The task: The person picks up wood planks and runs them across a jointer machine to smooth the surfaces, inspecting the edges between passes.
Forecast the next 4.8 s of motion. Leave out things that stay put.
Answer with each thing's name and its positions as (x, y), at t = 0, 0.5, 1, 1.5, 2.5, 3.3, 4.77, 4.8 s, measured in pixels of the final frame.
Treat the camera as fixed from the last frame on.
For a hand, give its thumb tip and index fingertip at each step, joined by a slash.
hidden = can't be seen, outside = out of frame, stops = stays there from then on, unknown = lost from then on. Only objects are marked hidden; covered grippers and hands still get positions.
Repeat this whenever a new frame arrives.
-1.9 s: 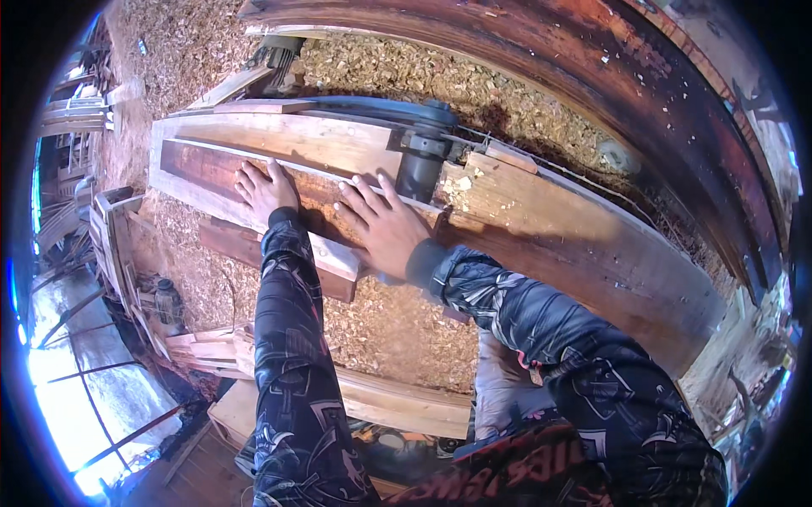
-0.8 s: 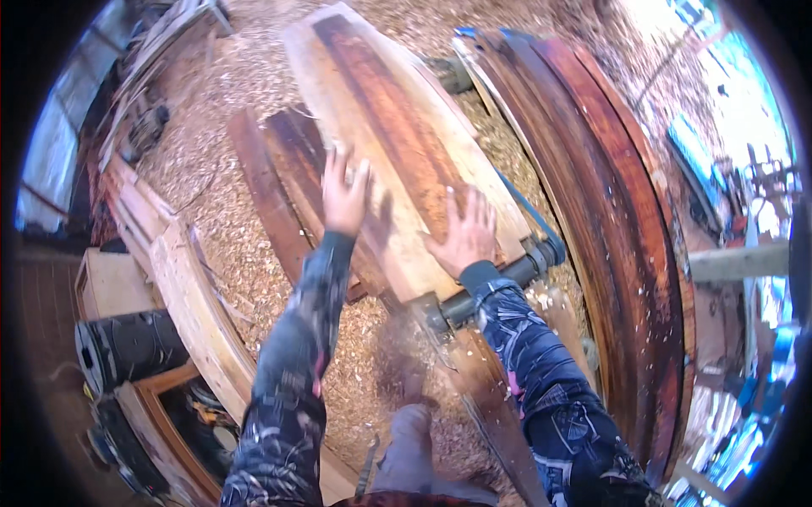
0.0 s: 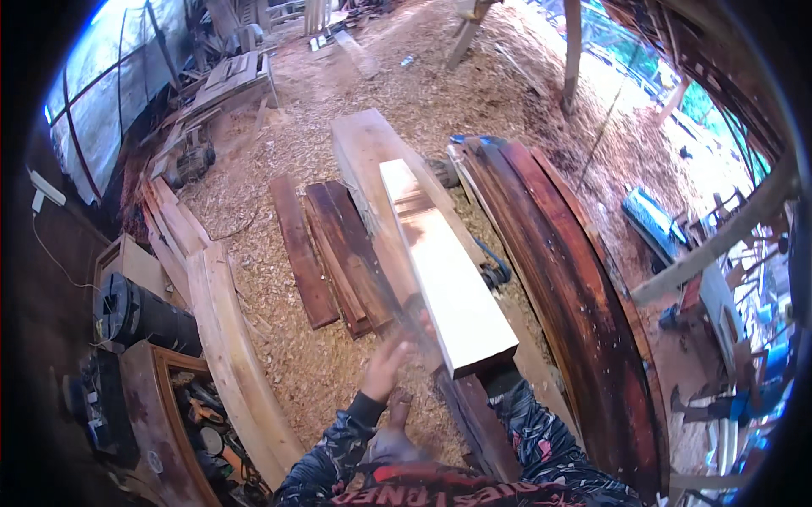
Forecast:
reddish-brown wood plank with a pale planed face: (438, 253) (482, 337) (488, 354) (481, 347) (487, 385) (565, 420) (532, 431) (532, 430)
left hand: (405, 346)/(407, 329) (442, 370)/(459, 345) (438, 368)/(458, 343) (434, 362)/(450, 336) (455, 313)/(417, 302) (548, 379)/(523, 369) (503, 368)/(486, 350) (502, 367)/(486, 349)
right hand: (470, 302)/(439, 297) (536, 357)/(491, 347) (550, 358)/(495, 350) (543, 352)/(490, 344) (530, 488)/(544, 467) outside/(590, 490) (554, 506)/(562, 489) (553, 506)/(561, 489)

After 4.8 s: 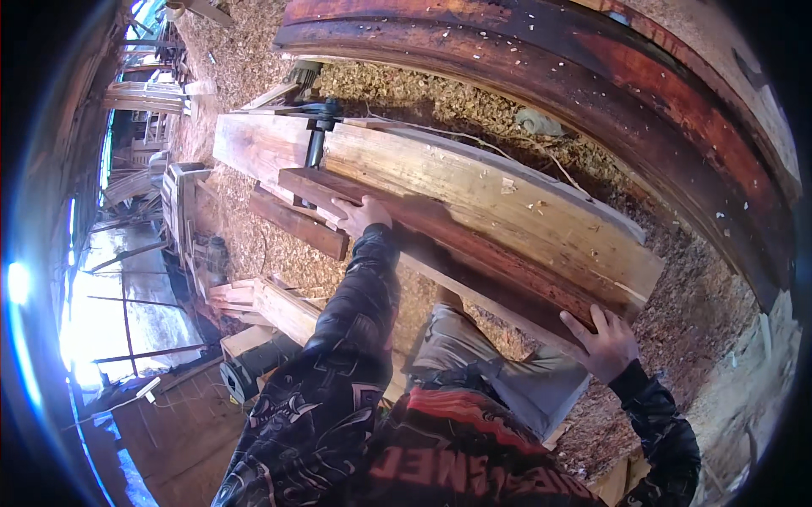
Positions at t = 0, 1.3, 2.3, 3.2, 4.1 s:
reddish-brown wood plank with a pale planed face: (438, 247) (386, 221) (357, 202) (331, 193) (313, 184)
left hand: (363, 199)/(330, 202) (322, 180)/(296, 185) (297, 170)/(276, 177) (281, 164)/(262, 169) (270, 158)/(254, 164)
right hand: (577, 345)/(566, 316) (507, 310)/(486, 272) (457, 281)/(427, 242) (412, 253)/(384, 219) (373, 230)/(353, 202)

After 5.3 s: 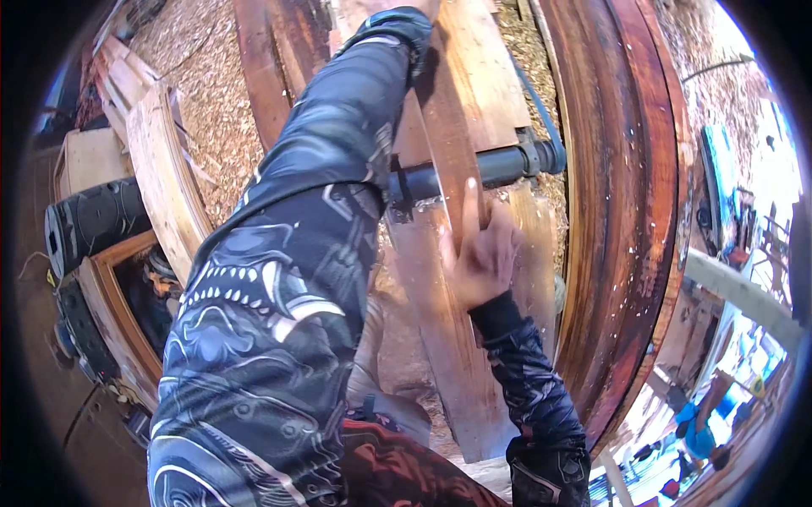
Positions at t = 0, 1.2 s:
reddish-brown wood plank with a pale planed face: (447, 137) (433, 48)
right hand: (450, 235)/(477, 188) (426, 110)/(442, 55)

